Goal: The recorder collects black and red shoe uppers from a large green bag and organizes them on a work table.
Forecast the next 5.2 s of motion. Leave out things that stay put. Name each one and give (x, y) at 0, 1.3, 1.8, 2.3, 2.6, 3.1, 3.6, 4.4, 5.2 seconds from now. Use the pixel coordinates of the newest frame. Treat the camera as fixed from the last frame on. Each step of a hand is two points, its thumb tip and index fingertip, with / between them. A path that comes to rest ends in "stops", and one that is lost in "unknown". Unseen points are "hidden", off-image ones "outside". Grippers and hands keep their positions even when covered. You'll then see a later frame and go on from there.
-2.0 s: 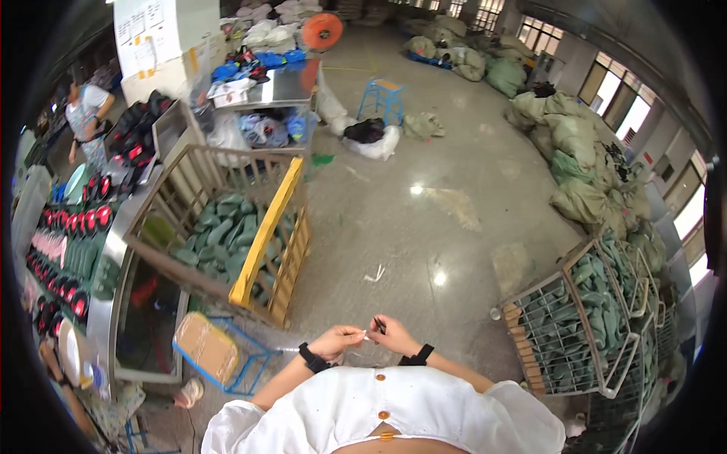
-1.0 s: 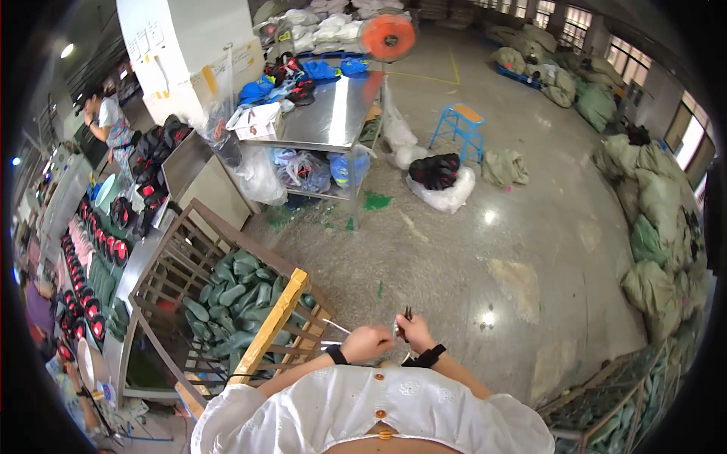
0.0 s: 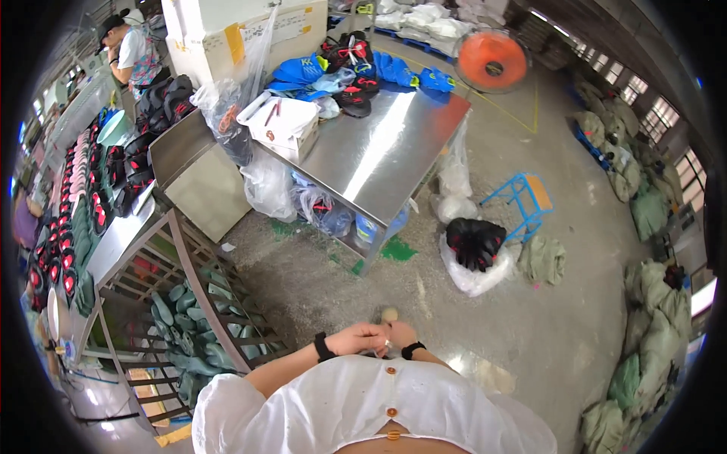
thin white strip: (387, 343) (359, 233) (349, 235) (348, 235) (346, 233) (350, 234) (342, 239) stops
left hand: (387, 343)/(382, 350) (364, 239)/(364, 246) (357, 240)/(358, 237) (359, 239)/(351, 240) (354, 236)/(341, 232) (349, 240)/(344, 228) (342, 242)/(340, 241) (352, 240)/(349, 239) (347, 241)/(338, 235)
right hand: (385, 326)/(390, 328) (362, 224)/(362, 222) (361, 237)/(353, 231) (355, 237)/(354, 235) (352, 235)/(353, 235) (355, 235)/(358, 240) (345, 236)/(348, 234) (347, 236)/(346, 233) (348, 237)/(341, 233)

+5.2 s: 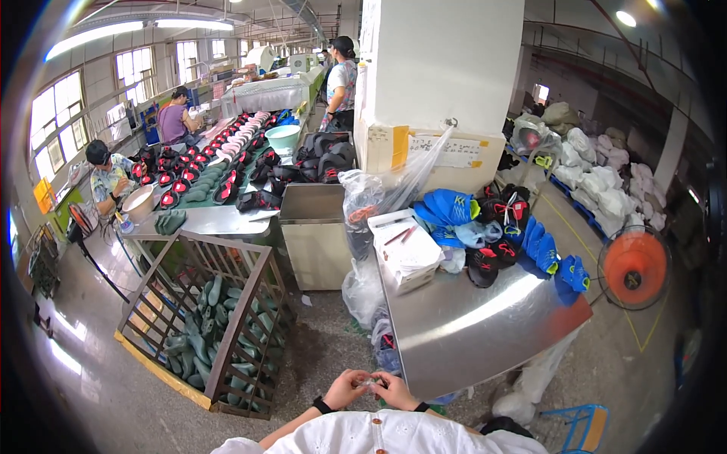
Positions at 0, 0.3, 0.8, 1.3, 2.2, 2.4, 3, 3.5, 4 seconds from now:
thin white strip: (369, 384) (371, 383) (372, 385) (374, 386) (375, 385) (375, 383) (383, 377) (388, 373) (383, 369)
small black thread snips: hidden hidden hidden hidden (394, 376) (396, 374) (413, 361) (421, 356) (417, 355)
left hand: (367, 388)/(367, 378) (372, 390)/(369, 382) (368, 388)/(366, 386) (370, 388)/(371, 387) (369, 388)/(368, 391) (369, 387)/(368, 392) (373, 385)/(370, 393) (374, 382)/(372, 389) (365, 384)/(370, 386)
right hand: (372, 386)/(371, 377) (373, 385)/(373, 376) (374, 382)/(374, 381) (377, 381)/(377, 380) (382, 376)/(382, 377) (383, 374)/(383, 377) (401, 361)/(401, 363) (407, 357)/(408, 358) (407, 357)/(409, 354)

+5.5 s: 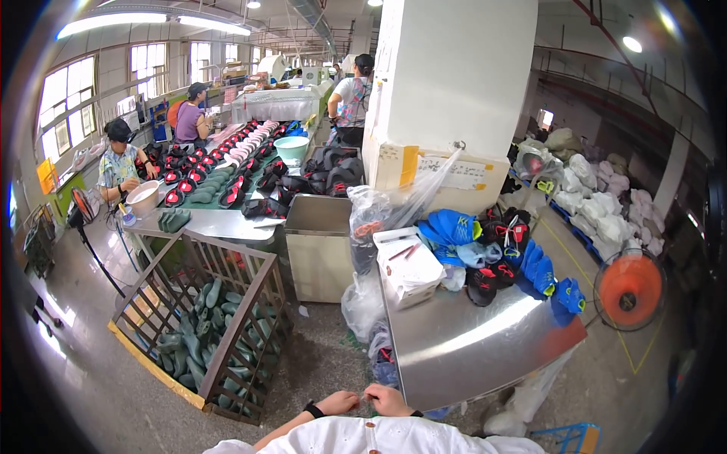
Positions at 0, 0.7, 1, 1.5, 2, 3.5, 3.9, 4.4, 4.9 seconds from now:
thin white strip: (362, 398) (358, 399) (359, 403) (359, 400) (360, 391) (357, 386) (362, 387) (359, 384) (352, 388)
left hand: (359, 399)/(356, 407) (357, 399)/(357, 401) (359, 407)/(355, 407) (359, 404)/(359, 398) (354, 392)/(354, 392) (360, 395)/(364, 396) (357, 390)/(356, 389) (355, 385)/(353, 385) (346, 388)/(343, 388)

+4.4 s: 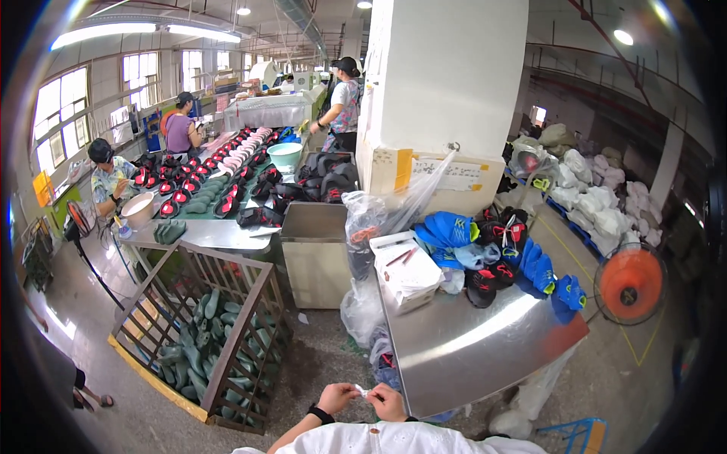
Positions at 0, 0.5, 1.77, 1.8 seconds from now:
thin white strip: (362, 392) (355, 396) (347, 382) (347, 383)

